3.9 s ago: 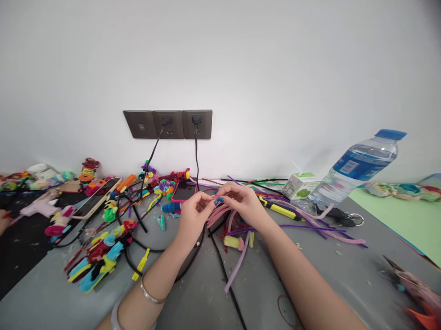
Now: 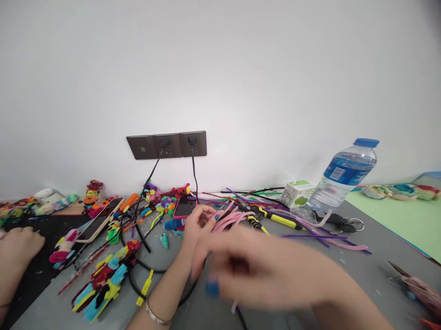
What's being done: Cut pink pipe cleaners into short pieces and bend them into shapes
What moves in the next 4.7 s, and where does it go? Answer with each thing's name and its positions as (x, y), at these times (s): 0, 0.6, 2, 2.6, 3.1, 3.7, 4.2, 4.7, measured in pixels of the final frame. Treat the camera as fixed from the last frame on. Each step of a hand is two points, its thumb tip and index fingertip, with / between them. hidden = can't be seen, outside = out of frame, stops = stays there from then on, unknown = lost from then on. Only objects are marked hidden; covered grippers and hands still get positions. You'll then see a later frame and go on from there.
small bent pink pipe cleaner piece: (216, 214) (219, 216) (227, 219) (227, 219) (223, 218) (225, 221) (221, 215) (224, 219)
pink pipe cleaner: hidden (239, 223) (247, 189) (230, 208) (229, 211) (230, 211) (229, 222) (230, 224)
right hand: (217, 298)/(190, 299) (248, 214)/(245, 215) (241, 179)/(248, 198) (232, 200)/(242, 213) (228, 217)/(234, 222) (228, 223)/(239, 227) (227, 214)/(227, 214) (228, 220)/(229, 222)

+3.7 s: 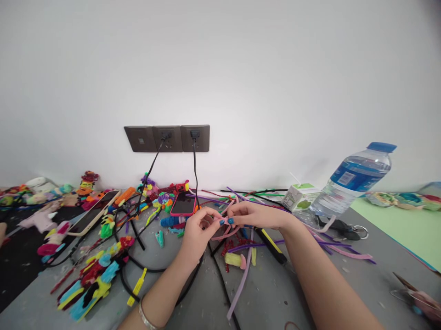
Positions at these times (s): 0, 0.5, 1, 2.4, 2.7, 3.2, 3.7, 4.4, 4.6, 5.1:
small bent pink pipe cleaner piece: (225, 220) (220, 214) (224, 219) (213, 207) (207, 204) (217, 211) (226, 218) (220, 214) stops
pink pipe cleaner: (230, 210) (229, 222) (230, 224) (223, 222) (225, 201) (227, 198) (229, 200) (225, 201) (224, 201) (230, 202)
left hand: (223, 220)/(221, 219) (217, 211)/(212, 212) (221, 212)/(215, 215) (219, 213)/(216, 213) (213, 208)/(209, 208) (224, 217)/(222, 219) (229, 222)/(226, 226) (214, 220)/(219, 227) stops
right hand: (227, 223)/(239, 227) (227, 214)/(227, 214) (229, 220)/(229, 222) (222, 214)/(226, 213) (237, 189)/(231, 185) (223, 203)/(218, 204) (223, 207)/(219, 206) (217, 206)/(218, 205) (217, 206)/(217, 206) (222, 210)/(222, 209)

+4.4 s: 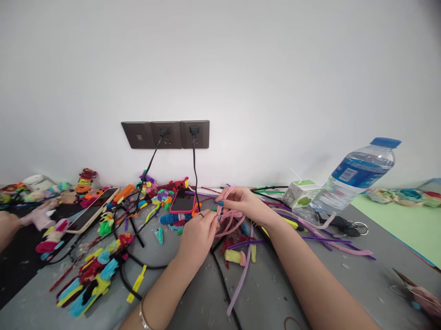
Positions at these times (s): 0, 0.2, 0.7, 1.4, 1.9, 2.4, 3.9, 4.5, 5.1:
small bent pink pipe cleaner piece: (220, 211) (219, 211) (219, 211) (202, 200) (197, 198) (206, 204) (223, 215) stops
pink pipe cleaner: (225, 198) (224, 198) (230, 199) (217, 211) (212, 208) (221, 203) stops
left hand: (214, 217)/(219, 224) (214, 218)/(218, 226) (214, 217)/(218, 223) (203, 202)/(202, 200) (196, 199)/(192, 198) (207, 203)/(202, 204) (227, 219)/(220, 217) (218, 215)/(220, 226) (221, 217)/(225, 220)
right hand: (217, 203)/(218, 202) (217, 203)/(217, 203) (222, 207)/(222, 206) (206, 205)/(211, 213) (206, 204)/(211, 208) (212, 205)/(214, 206) (221, 212)/(222, 212) (218, 206)/(222, 208) (219, 209)/(224, 211)

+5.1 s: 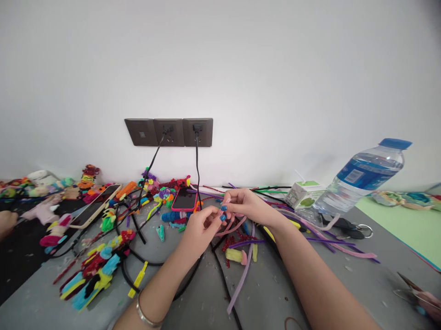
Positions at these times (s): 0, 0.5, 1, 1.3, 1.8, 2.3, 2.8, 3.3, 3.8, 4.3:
small bent pink pipe cleaner piece: (223, 213) (222, 208) (225, 211) (230, 223) (233, 227) (228, 218) (223, 213) (218, 211) stops
left hand: (223, 216)/(227, 219) (223, 212)/(229, 219) (226, 214)/(230, 226) (228, 223)/(227, 242) (234, 227)/(231, 251) (227, 215)/(223, 240) (222, 212)/(214, 235) (219, 207)/(213, 226) (219, 213)/(209, 231) (219, 209)/(213, 228)
right hand: (221, 208)/(226, 210) (221, 199)/(223, 213) (225, 202)/(224, 207) (234, 219)/(233, 223) (235, 234)/(235, 229) (231, 226)/(230, 223) (225, 215)/(224, 223) (218, 211)/(221, 211) stops

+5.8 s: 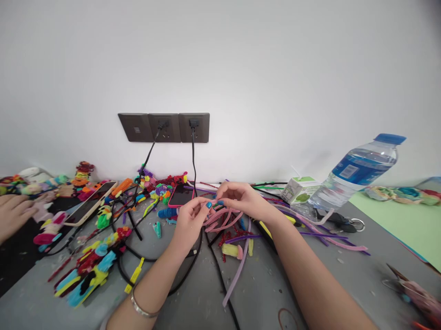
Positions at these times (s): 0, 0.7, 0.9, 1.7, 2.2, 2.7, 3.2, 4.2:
pink pipe cleaner: hidden hidden hidden (254, 171) (239, 189) (242, 190) (243, 190) (246, 191)
left hand: (213, 203)/(214, 205) (213, 203)/(213, 208) (211, 202)/(210, 206) (212, 206)/(215, 205) (214, 210)/(219, 202) (215, 206)/(217, 204) (215, 209)/(213, 209) (211, 210)/(211, 215)
right hand: (218, 201)/(218, 201) (219, 200)/(219, 201) (229, 204)/(225, 205) (244, 178)/(246, 178) (226, 197)/(229, 199) (225, 199)/(230, 201) (226, 198)/(228, 200) (227, 198)/(232, 202)

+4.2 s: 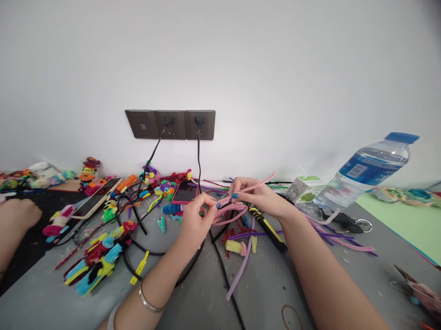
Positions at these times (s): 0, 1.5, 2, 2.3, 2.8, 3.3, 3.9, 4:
small bent pink pipe cleaner piece: (224, 201) (224, 203) (225, 203) (226, 203) (226, 204) (228, 209) (233, 207) (232, 207)
pink pipe cleaner: (251, 188) (250, 189) (251, 187) (247, 184) (246, 185) (238, 185) (253, 187) (253, 190)
left hand: (215, 206)/(215, 210) (218, 204)/(221, 203) (219, 203)/(220, 203) (220, 202)/(220, 203) (222, 203)/(221, 204) (225, 206)/(223, 206) (231, 214)/(223, 208) (231, 215)/(224, 210)
right hand: (232, 194)/(236, 199) (230, 201)/(231, 200) (232, 199)/(231, 200) (231, 198)/(231, 201) (232, 200)/(232, 202) (233, 205)/(231, 208) (240, 201)/(240, 202) (239, 202)/(239, 203)

